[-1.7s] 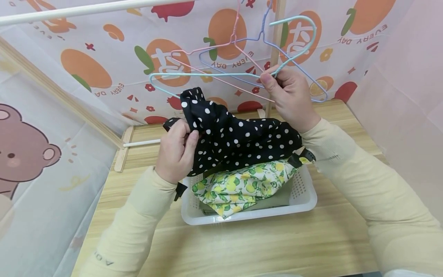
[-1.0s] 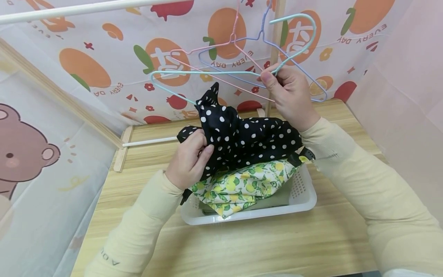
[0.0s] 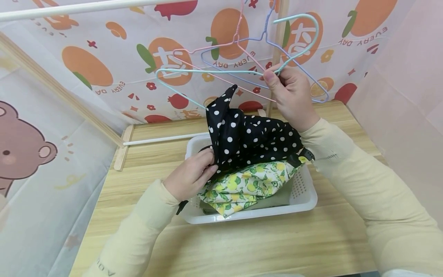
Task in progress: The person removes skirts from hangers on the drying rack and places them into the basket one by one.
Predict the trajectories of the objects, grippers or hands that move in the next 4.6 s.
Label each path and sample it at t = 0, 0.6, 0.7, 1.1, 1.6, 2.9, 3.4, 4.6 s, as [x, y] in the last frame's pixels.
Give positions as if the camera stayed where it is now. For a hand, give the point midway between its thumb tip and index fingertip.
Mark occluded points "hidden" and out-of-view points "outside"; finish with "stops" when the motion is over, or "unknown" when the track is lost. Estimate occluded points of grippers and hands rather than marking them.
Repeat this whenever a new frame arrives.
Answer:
black polka-dot skirt: [244, 140] [244, 140] [244, 140] [243, 140] [242, 140] [242, 136] [240, 140] [236, 151]
mint green wire hanger: [244, 87] [246, 87] [245, 86] [246, 87] [248, 89] [243, 93] [232, 106] [225, 127]
left hand: [205, 168] [194, 176] [193, 177] [189, 181] [187, 184] [194, 178] [199, 185] [194, 164]
right hand: [253, 74] [255, 74] [255, 74] [256, 74] [254, 77] [247, 85] [237, 99] [229, 120]

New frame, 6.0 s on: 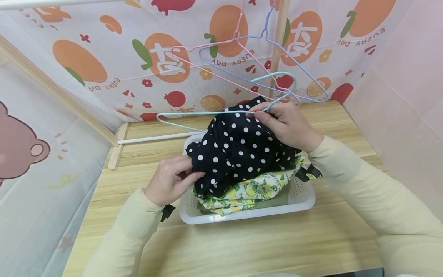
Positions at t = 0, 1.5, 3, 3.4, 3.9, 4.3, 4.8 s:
black polka-dot skirt: [239, 148] [239, 147] [239, 148] [239, 151] [239, 152] [238, 157] [238, 162]
mint green wire hanger: [242, 122] [263, 115] [274, 101] [283, 105] [285, 103] [272, 125] [265, 137]
left hand: [192, 173] [182, 185] [179, 192] [179, 193] [179, 185] [177, 175] [177, 175]
right hand: [242, 113] [262, 107] [271, 90] [279, 97] [283, 96] [268, 120] [259, 133]

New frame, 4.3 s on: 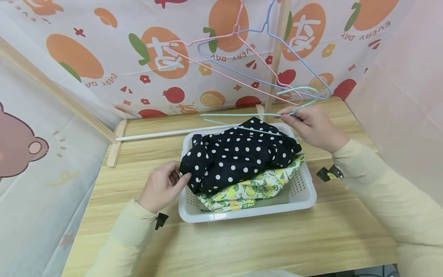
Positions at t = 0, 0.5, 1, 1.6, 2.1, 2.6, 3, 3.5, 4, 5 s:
mint green wire hanger: [273, 123] [266, 135] [262, 136] [256, 137] [254, 135] [252, 129] [249, 129] [240, 126] [232, 124] [222, 122]
left hand: [175, 174] [176, 174] [174, 162] [179, 146] [191, 134] [198, 130] [195, 132] [183, 130] [176, 129] [166, 127]
right hand: [269, 117] [259, 131] [255, 133] [249, 136] [244, 133] [242, 127] [239, 129] [241, 127] [252, 126] [270, 133]

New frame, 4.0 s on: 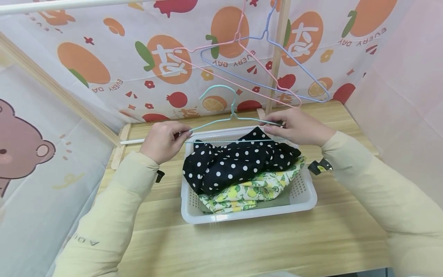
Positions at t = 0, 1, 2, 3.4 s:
mint green wire hanger: [234, 126] [224, 124] [244, 88] hidden
left hand: [179, 131] [170, 129] [180, 183] unknown
right hand: [253, 128] [270, 135] [284, 117] unknown

